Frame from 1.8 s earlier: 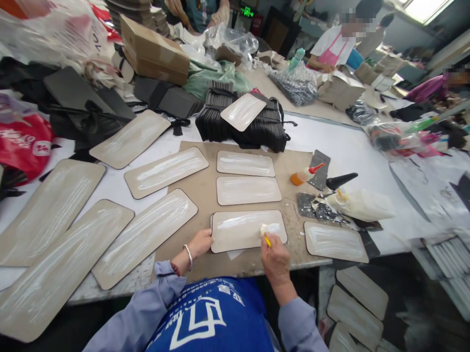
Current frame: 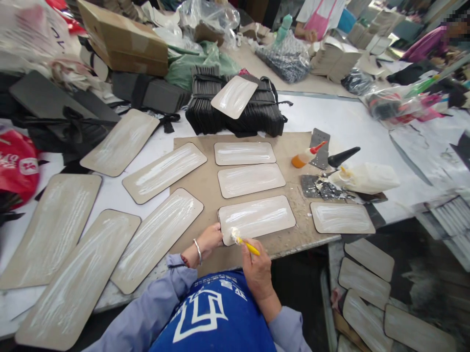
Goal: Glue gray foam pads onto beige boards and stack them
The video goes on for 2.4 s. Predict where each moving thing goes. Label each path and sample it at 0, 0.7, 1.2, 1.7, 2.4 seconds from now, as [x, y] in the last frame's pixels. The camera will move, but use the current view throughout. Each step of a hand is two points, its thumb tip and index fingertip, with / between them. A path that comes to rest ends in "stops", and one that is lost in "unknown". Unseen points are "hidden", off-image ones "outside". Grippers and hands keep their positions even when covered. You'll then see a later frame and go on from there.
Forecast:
yellow-handled glue brush: [246, 244] [252, 210] [299, 209] [231, 221] [439, 229]
beige board with black back: [257, 219] [256, 220] [255, 221] [259, 217] [350, 226]
beige board with black back: hidden hidden hidden [219, 218] [252, 219]
left hand: [235, 237]/[235, 227] [235, 237]/[233, 226] [235, 236]/[234, 225] [226, 238]/[232, 230] [234, 244]/[235, 227]
right hand: [247, 245]/[244, 240] [259, 204]/[255, 207] [300, 207]/[296, 209] [228, 225]/[231, 226] [408, 228]/[412, 238]

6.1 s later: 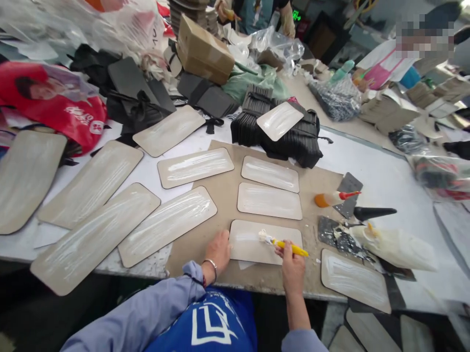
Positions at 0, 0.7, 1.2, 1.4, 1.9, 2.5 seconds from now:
yellow-handled glue brush: [283, 245] [312, 249] [269, 246] [257, 255] [296, 270] [284, 274]
left hand: [228, 245]/[230, 242] [230, 243]/[234, 243] [233, 248]/[236, 246] [238, 248]/[238, 247] [240, 248]/[240, 244] [245, 251]/[242, 245]
right hand: [287, 242]/[285, 242] [316, 245]/[310, 247] [268, 248]/[263, 243] [260, 258]/[253, 253] [294, 271]/[290, 265] [286, 272]/[279, 268]

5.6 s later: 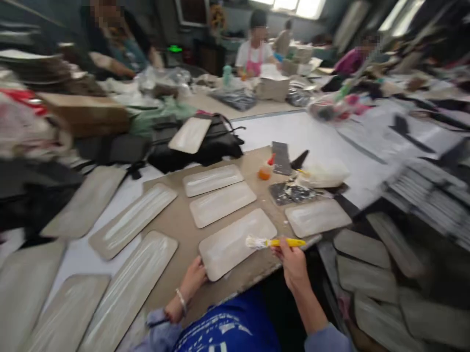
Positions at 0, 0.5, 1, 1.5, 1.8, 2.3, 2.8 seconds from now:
yellow-handled glue brush: [276, 242] [229, 238] [277, 215] [227, 259] [223, 268] [267, 243] [209, 254]
beige board with black back: hidden [234, 242] [234, 241] [231, 242] [228, 242] [229, 244] [224, 243]
right hand: [277, 235]/[273, 241] [229, 231]/[231, 234] [276, 210]/[278, 214] [226, 260]/[224, 256] [222, 266]/[223, 264] [263, 246]/[267, 243] [204, 258]/[209, 259]

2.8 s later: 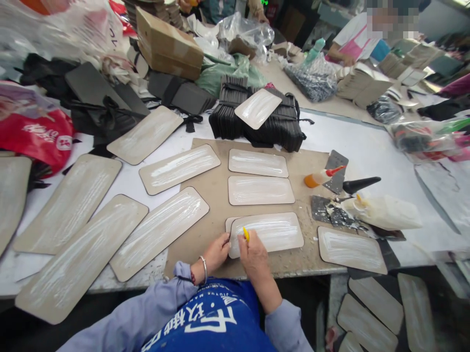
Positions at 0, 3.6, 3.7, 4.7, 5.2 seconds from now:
yellow-handled glue brush: [246, 235] hidden [317, 216] [343, 236] [358, 248]
beige board with black back: [266, 234] [323, 149] stops
beige board with black back: [230, 224] [272, 236] [278, 234] [321, 220] [345, 212]
beige board with black back: hidden hidden hidden [269, 247] [266, 235]
left hand: [232, 244]/[236, 240] [235, 251]/[240, 246] [238, 246]/[243, 243] [235, 249]/[236, 234] [243, 249]/[240, 240]

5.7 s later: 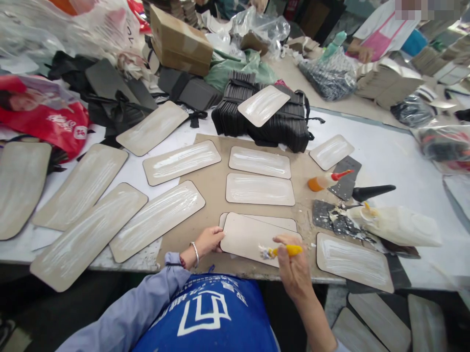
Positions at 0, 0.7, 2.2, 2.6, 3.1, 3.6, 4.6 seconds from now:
yellow-handled glue brush: [281, 251] [277, 233] [339, 253] [380, 224] [372, 233] [327, 236] hidden
beige board with black back: [258, 241] [254, 237] [253, 238] [253, 236] [254, 235] [259, 231] [258, 232]
left hand: [227, 234]/[227, 238] [217, 238]/[216, 240] [221, 243]/[219, 243] [223, 238]/[218, 233] [228, 239]/[221, 238] [225, 240]/[225, 241] [223, 239]/[224, 240]
right hand: [279, 248]/[272, 243] [275, 229]/[276, 231] [349, 251]/[340, 250] [381, 223]/[376, 223] [375, 235]/[370, 232] [332, 234]/[326, 235] unknown

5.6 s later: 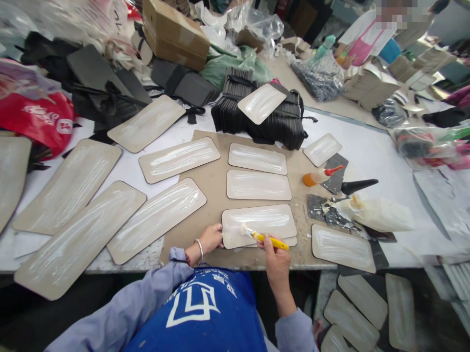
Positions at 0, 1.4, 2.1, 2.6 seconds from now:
yellow-handled glue brush: [264, 238] [298, 225] [257, 230] [271, 238]
right hand: [262, 237]/[262, 235] [294, 229]/[292, 224] [257, 231]/[253, 229] [275, 235]/[272, 235]

